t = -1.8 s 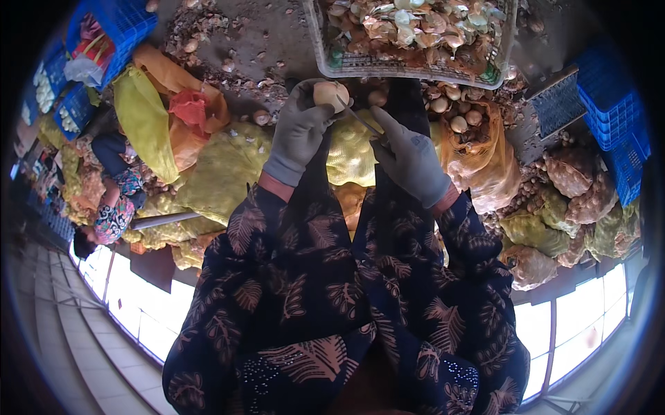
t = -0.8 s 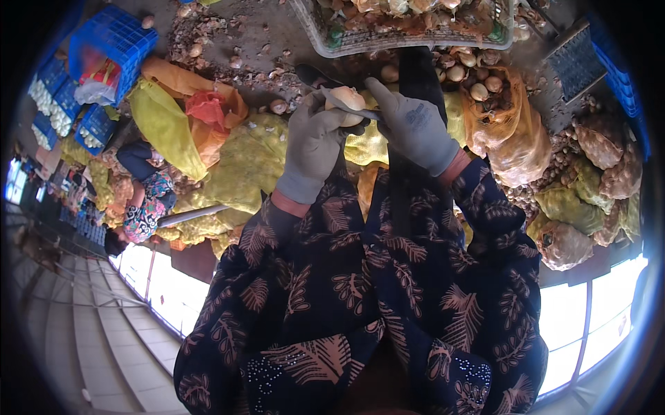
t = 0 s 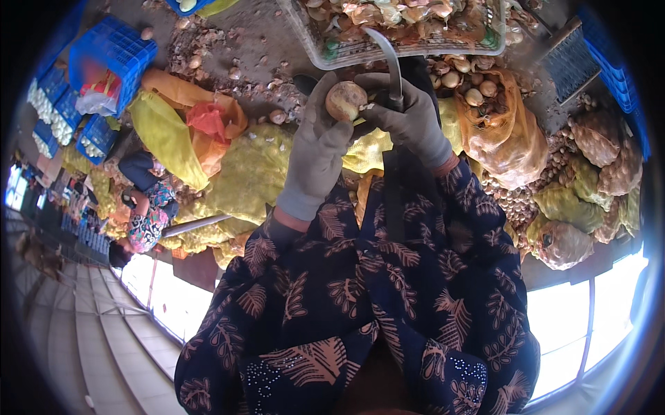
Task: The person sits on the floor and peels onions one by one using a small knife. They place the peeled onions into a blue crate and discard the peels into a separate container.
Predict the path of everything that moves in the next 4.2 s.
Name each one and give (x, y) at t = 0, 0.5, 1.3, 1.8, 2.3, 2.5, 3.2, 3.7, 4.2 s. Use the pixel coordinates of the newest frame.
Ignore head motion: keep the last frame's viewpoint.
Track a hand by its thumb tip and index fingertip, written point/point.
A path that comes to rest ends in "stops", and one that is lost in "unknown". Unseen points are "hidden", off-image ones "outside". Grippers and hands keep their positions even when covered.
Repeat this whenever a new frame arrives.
small curved knife: (394, 66) (345, 106) (369, 117) (393, 133) (371, 120) (371, 115) (382, 109) (381, 115) (378, 113)
onion: (346, 101) (343, 106) (334, 98) (325, 92) (339, 99) (342, 100) (352, 98) stops
left hand: (348, 122)/(331, 79) (352, 120)/(337, 91) (338, 114)/(326, 79) (326, 101)/(319, 80) (351, 110)/(330, 85) (356, 107)/(334, 87) (352, 101)/(351, 84) (348, 99)/(343, 82) (353, 100)/(342, 85)
right hand: (362, 113)/(359, 81) (377, 114)/(366, 78) (384, 143)/(377, 111) (400, 154)/(396, 124) (391, 141)/(391, 105) (392, 136)/(393, 103) (380, 136)/(378, 121) (389, 135)/(393, 108) (391, 134)/(395, 119)

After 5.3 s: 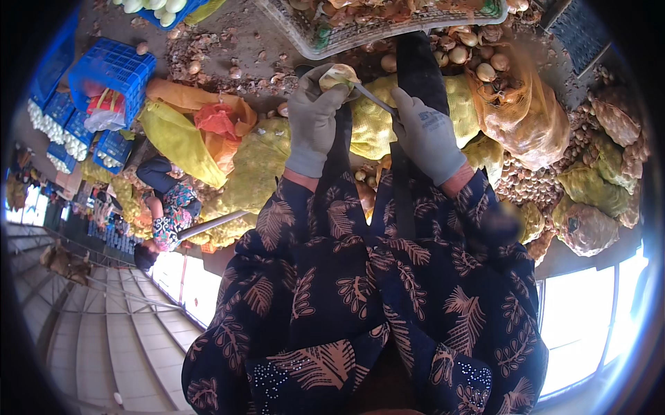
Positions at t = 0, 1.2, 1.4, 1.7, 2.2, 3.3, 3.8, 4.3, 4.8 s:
small curved knife: (374, 99) (413, 53) (407, 49) (404, 47) (400, 49) (450, 37) (538, 13) (481, 37) (417, 76)
onion: (338, 81) (357, 89) (354, 81) (353, 79) (358, 80) (359, 57) (419, 30) (318, 19) outside
left hand: (340, 87)/(332, 68) (367, 102)/(357, 72) (363, 93)/(346, 68) (363, 89)/(347, 66) (370, 89)/(356, 66) (376, 72)/(350, 43) (418, 45)/(408, 9) (307, 24)/(305, 10) outside
right hand: (397, 117)/(395, 93) (380, 82)/(381, 67) (373, 85)/(378, 63) (371, 82)/(377, 61) (374, 79)/(391, 52) (392, 71)/(423, 35) (507, 26)/(500, 22) (461, 51)/(469, 29) (412, 105)/(423, 79)

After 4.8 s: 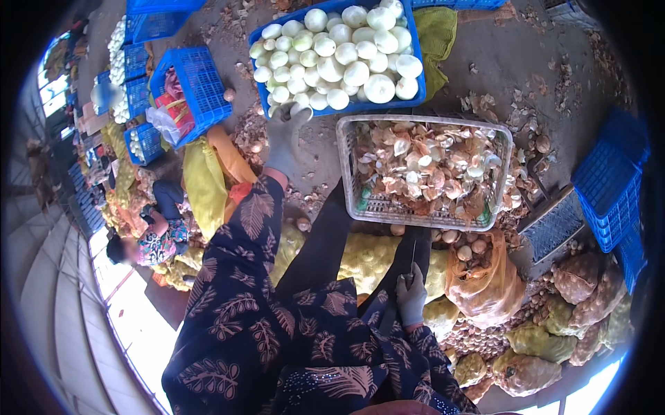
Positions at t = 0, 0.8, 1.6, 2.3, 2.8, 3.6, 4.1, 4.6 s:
small curved knife: (412, 261) (396, 259) (440, 279) (399, 271) (395, 273) (390, 278) (370, 233) (358, 233)
onion: (299, 111) (322, 20) hidden hidden hidden hidden hidden hidden
onion: hidden hidden hidden hidden (299, 217) (331, 185) (333, 229) (342, 253)
left hand: (306, 111)/(297, 105) (323, 29)/(325, 13) (301, 250)/(301, 248) (288, 222)/(284, 222) (298, 213)/(294, 214) (334, 186)/(327, 176) (324, 225)/(333, 219) (339, 264)/(343, 244)
right hand: (401, 279)/(415, 264) (383, 276)/(396, 264) (421, 300)/(431, 286) (385, 294)/(391, 281) (381, 291)/(391, 283) (375, 295)/(384, 286) (358, 256)/(366, 240) (350, 262)/(353, 247)

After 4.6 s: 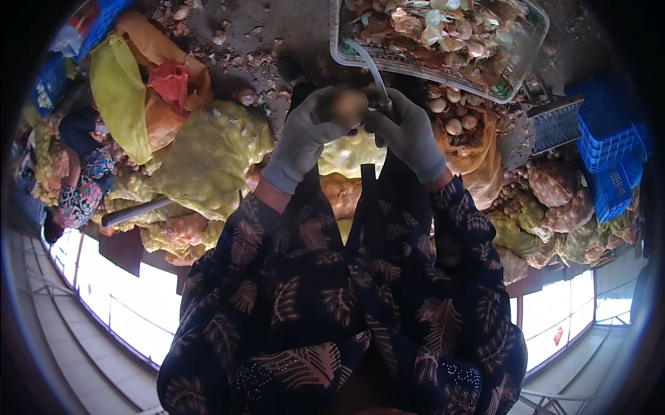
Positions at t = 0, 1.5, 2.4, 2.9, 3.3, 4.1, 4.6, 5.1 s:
small curved knife: (375, 73) (439, 96) (422, 138) (413, 149) (414, 116) (414, 124) (413, 127) (406, 124)
onion: (348, 106) (419, 142) (397, 117) (395, 132) (395, 144) (394, 98) (393, 89) (387, 94)
left hand: (345, 123)/(346, 92) (418, 164)/(416, 103) (380, 123)/(387, 93) (375, 133)/(392, 108) (375, 145)/(391, 109) (396, 118)/(394, 76) (397, 107)/(388, 65) (394, 108)/(381, 73)
right hand: (364, 119)/(365, 95) (438, 128)/(411, 114) (419, 147)/(436, 109) (414, 156)/(430, 123) (425, 145)/(434, 123) (415, 160)/(419, 130) (418, 163)/(434, 135) (408, 153)/(425, 128)

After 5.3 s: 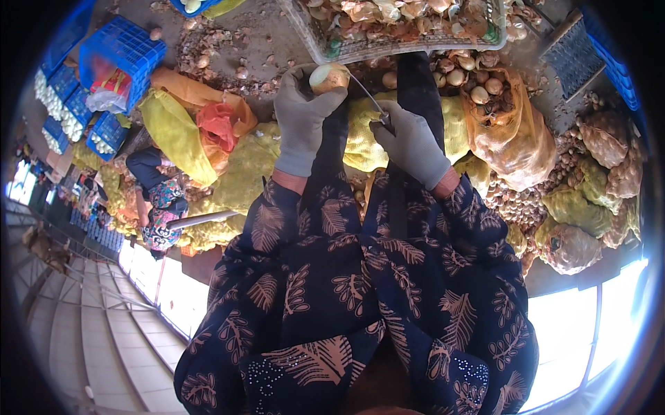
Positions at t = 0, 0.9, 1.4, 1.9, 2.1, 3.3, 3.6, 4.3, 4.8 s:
small curved knife: (369, 95) (416, 51) (415, 45) (423, 47) (418, 39) (455, 10) (472, 6) outside outside
onion: (329, 80) (359, 94) (349, 89) (372, 86) (372, 77) (413, 44) (436, 39) outside outside
left hand: (339, 90)/(321, 67) (358, 106)/(357, 77) (366, 101)/(340, 63) (384, 98)/(372, 70) (387, 90)/(374, 60) (431, 63)/(417, 31) (460, 54)/(432, 20) outside outside
right hand: (374, 127)/(376, 109) (383, 79)/(382, 73) (395, 80)/(401, 68) (393, 77)/(389, 68) (394, 72)/(393, 62) (433, 40)/(430, 34) (459, 32)/(457, 24) (439, 2)/outside outside

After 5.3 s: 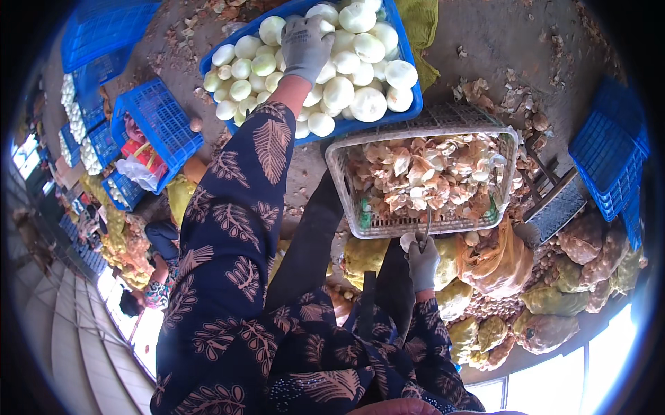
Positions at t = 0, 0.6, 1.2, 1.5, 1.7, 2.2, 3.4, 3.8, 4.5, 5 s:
small curved knife: (427, 225) (456, 220) (429, 259) (413, 270) (394, 273) (371, 247) (366, 269) (365, 275) (374, 287) (411, 267)
onion: (239, 176) (239, 176) (239, 176) (239, 176) (239, 175) (267, 194) (351, 285) (364, 294) (376, 311) (395, 320)
left hand: (334, 34)/(320, 20) (258, 200)/(250, 193) (292, 246)/(291, 244) (260, 196)/(249, 193) (246, 179)/(230, 172) (265, 194)/(270, 185) (350, 281)/(345, 258) (364, 290)/(359, 266) (361, 302)/(376, 279) (387, 320)/(387, 282)
right hand: (416, 242)/(416, 235) (442, 239)/(447, 229) (423, 278)/(425, 266) (408, 286)/(410, 275) (390, 284)/(392, 273) (364, 265)/(366, 253) (381, 280)/(383, 265) (383, 286)/(386, 273) (394, 291)/(398, 280) (410, 287)/(394, 287)

